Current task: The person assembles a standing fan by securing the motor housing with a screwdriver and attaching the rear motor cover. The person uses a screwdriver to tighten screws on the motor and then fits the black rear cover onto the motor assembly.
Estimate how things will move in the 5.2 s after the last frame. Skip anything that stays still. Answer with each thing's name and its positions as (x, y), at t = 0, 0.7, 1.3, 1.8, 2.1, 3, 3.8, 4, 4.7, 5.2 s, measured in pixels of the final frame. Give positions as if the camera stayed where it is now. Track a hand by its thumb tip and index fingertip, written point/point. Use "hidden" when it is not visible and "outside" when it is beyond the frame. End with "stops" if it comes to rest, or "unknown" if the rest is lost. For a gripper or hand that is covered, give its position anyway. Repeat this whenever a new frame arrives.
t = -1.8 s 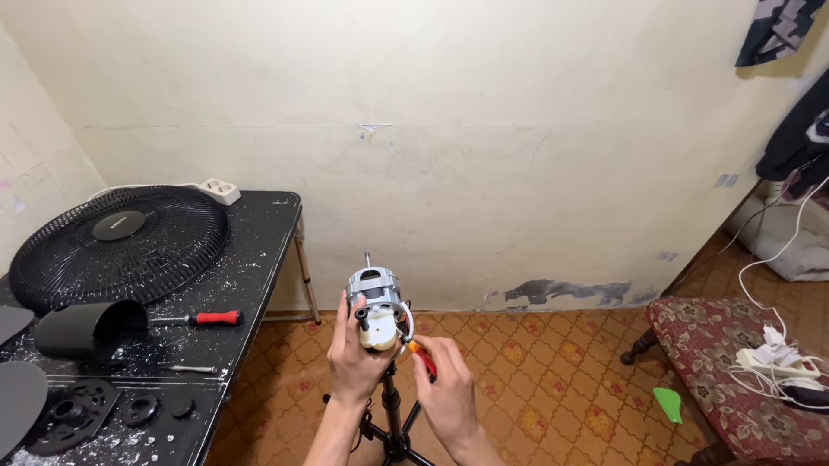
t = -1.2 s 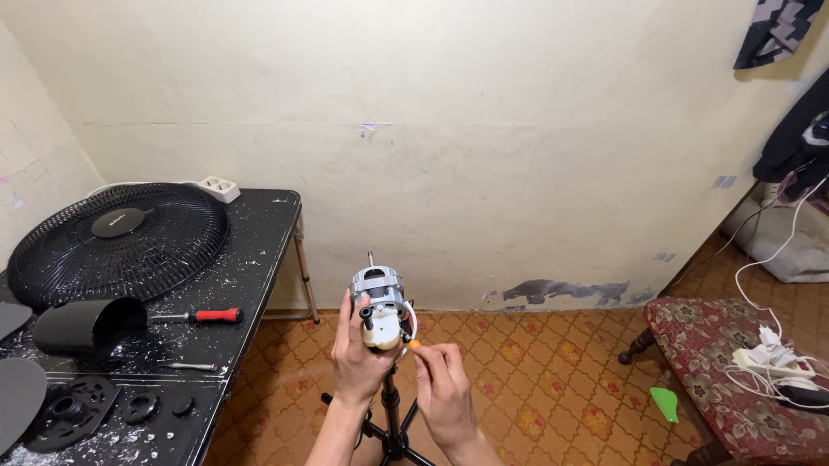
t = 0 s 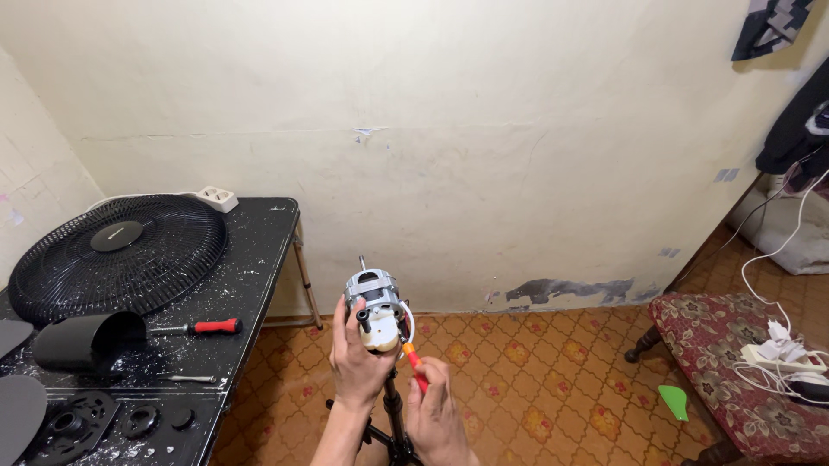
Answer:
left hand: (400, 333)/(357, 297) (402, 334)/(356, 295) (399, 360)/(416, 354) (391, 344)/(405, 343) (391, 349)/(411, 341) (389, 344)/(403, 338) (389, 347)/(410, 338) (394, 344)/(411, 341) (391, 348)/(403, 340) (392, 353)/(406, 346)
right hand: (412, 381)/(421, 362) (414, 385)/(430, 357) (405, 375)/(420, 342) (410, 394)/(403, 365) (401, 386)/(416, 364) (414, 390)/(412, 364) (410, 388)/(419, 373) (405, 389)/(421, 369) (411, 400)/(417, 370) (405, 394)/(425, 361)

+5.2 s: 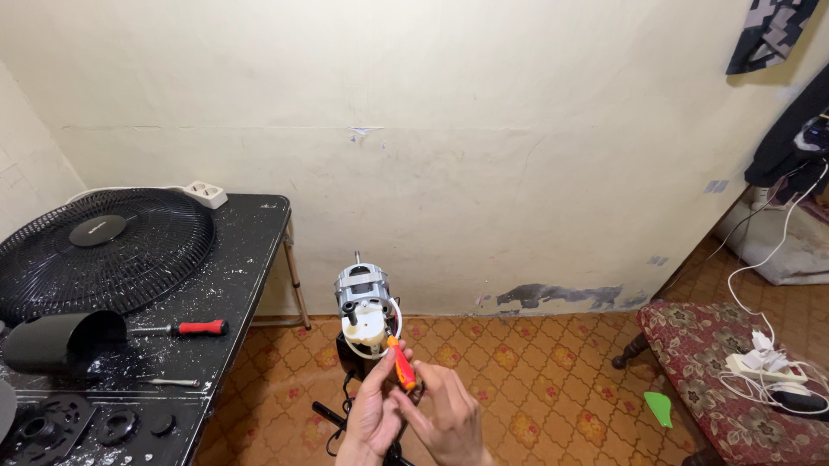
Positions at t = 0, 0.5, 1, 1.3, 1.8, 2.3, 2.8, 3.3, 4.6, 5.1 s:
red and orange screwdriver: (400, 361) (401, 357) (402, 356) (402, 353) (400, 344) (394, 361) (392, 370) (390, 381) (433, 395) (434, 371)
fan motor on black stand: (363, 303) (363, 303) (363, 303) (363, 303) (370, 295) (368, 305) (370, 310) (370, 312) (368, 322) (368, 322)
small silver screw: hidden hidden hidden hidden hidden hidden hidden hidden (426, 352) (432, 327)
left hand: (386, 353)/(400, 346) (385, 349)/(399, 341) (387, 345)/(404, 333) (389, 353)/(406, 354) (386, 263)/(367, 245) (380, 279)/(368, 266) (380, 288)/(369, 279) (378, 291)/(369, 279) (351, 280)/(333, 269) (335, 354)/(328, 346)
right hand: (398, 395)/(420, 363) (398, 389)/(417, 362) (397, 384)/(416, 375) (403, 377)/(411, 352) (398, 365)/(409, 339) (405, 356)/(384, 363) (397, 358)/(383, 369) (393, 363)/(379, 369) (431, 370)/(423, 379) (432, 344)/(424, 352)

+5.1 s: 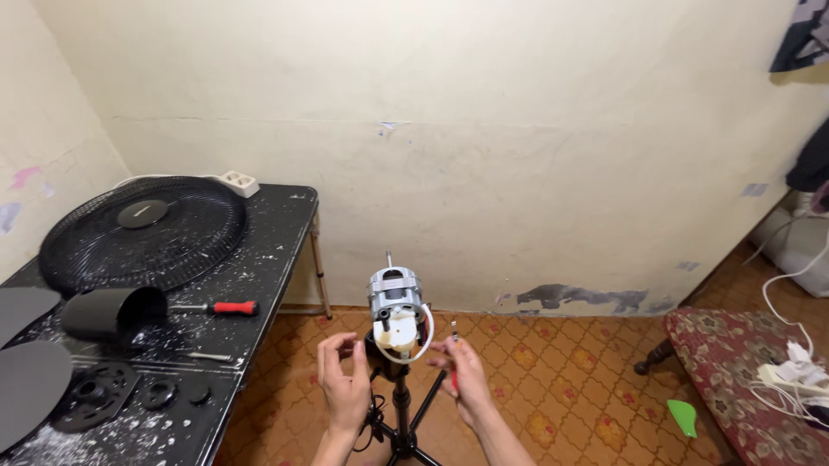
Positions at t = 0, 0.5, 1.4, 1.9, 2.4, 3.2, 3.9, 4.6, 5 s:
red and orange screwdriver: (455, 366) (433, 389) (401, 398) (444, 368) (458, 346) (467, 355) (502, 374) (492, 363) (471, 382)
small silver screw: (453, 324) hidden hidden hidden hidden (441, 343) (438, 336) (448, 354) (440, 372)
left hand: (359, 344)/(353, 337) (249, 392)/(246, 383) outside/(182, 464) (332, 367)/(336, 356) (423, 337)/(419, 320) (414, 317)/(466, 302) (388, 296)/(448, 267) (410, 305)/(465, 287) (429, 320)/(467, 310)
right hand: (453, 340)/(444, 348) (436, 390)/(420, 379) (401, 392)/(389, 381) (425, 373)/(429, 363) (436, 349)/(435, 329) (446, 373)/(446, 350) (496, 352)/(474, 335) (469, 359)/(467, 346) (456, 383)/(454, 362)

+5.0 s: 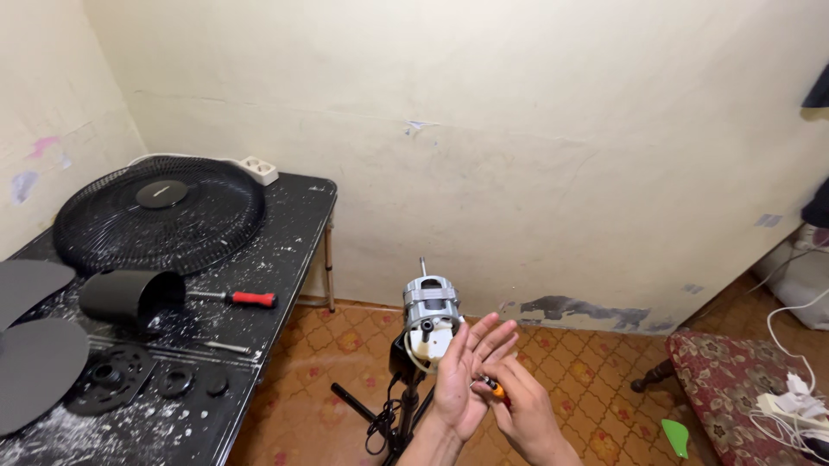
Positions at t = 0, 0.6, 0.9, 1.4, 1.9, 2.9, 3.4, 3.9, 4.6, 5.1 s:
red and orange screwdriver: (496, 390) (464, 408) (485, 392) (463, 333) (491, 294) (474, 331) (473, 336) (481, 354) (491, 373) (488, 360)
fan motor on black stand: (431, 315) (431, 315) (431, 315) (428, 312) (446, 283) (459, 299) stops
small silver screw: (464, 377) (450, 402) hidden hidden hidden (458, 316) (459, 319) hidden hidden hidden
left hand: (459, 325)/(496, 317) (440, 392)/(447, 395) (391, 362)/(399, 360) (395, 313)/(402, 316) (415, 332)/(415, 331) (449, 315)/(458, 312) (449, 314)/(459, 313) (458, 336)/(467, 331) (459, 342)/(468, 342) (450, 342)/(453, 337)
right hand: (481, 390)/(481, 368) (466, 402)/(459, 380) (460, 386)/(480, 392) (415, 339)/(463, 297) (461, 315)/(476, 272) (478, 345)/(474, 327) (473, 348)/(471, 328) (481, 367)/(479, 345) (483, 373)/(482, 353) (480, 361)/(488, 348)

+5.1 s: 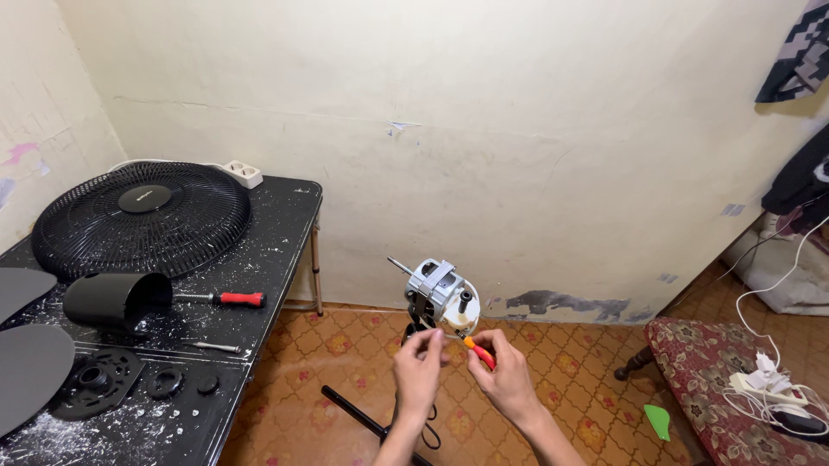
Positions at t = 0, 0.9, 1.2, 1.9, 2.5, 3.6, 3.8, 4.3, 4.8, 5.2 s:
red and orange screwdriver: (477, 349) (483, 314) (484, 310) (487, 314) (488, 323) (485, 314) (490, 321) (491, 327) (487, 321) (485, 319)
fan motor on black stand: (439, 291) (441, 257) (440, 252) (440, 250) (442, 255) (435, 260) (434, 257) (433, 258) stops
left hand: (440, 334)/(442, 331) (439, 296)/(418, 250) (442, 293)/(418, 248) (451, 294)/(421, 251) (451, 299)/(423, 254) (455, 305)/(425, 262) (456, 305)/(424, 262) (455, 306)/(424, 262) (452, 305)/(421, 262) (449, 303)/(418, 261)
right hand: (469, 351)/(477, 338) (489, 324)/(498, 312) (504, 317)/(499, 308) (501, 324)/(501, 317) (492, 339)/(503, 322) (490, 322)/(496, 310) (486, 329)/(494, 322) (484, 329)/(494, 325) (485, 328)/(491, 319) (484, 326)/(492, 316)

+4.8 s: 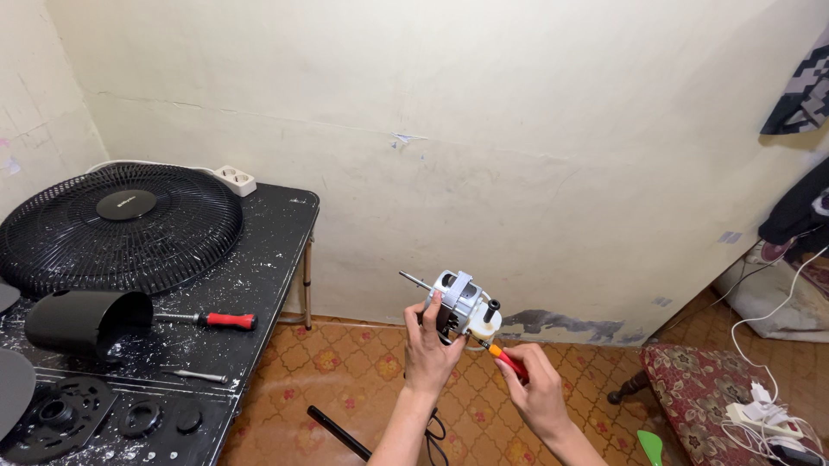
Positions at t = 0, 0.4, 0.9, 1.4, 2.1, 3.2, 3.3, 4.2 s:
left hand: (464, 336)/(434, 291) (460, 333)/(432, 290) (459, 331)/(430, 287) (459, 331)/(428, 288) (458, 331)/(428, 287) (488, 351)/(477, 351) (488, 348)/(478, 351) (486, 342)/(475, 351)
right hand: (500, 363)/(507, 354) (499, 361)/(508, 351) (500, 356)/(504, 346) (497, 358)/(504, 347) (506, 367)/(514, 349) (505, 362)/(512, 347) (505, 370)/(514, 347) (505, 386)/(525, 360)

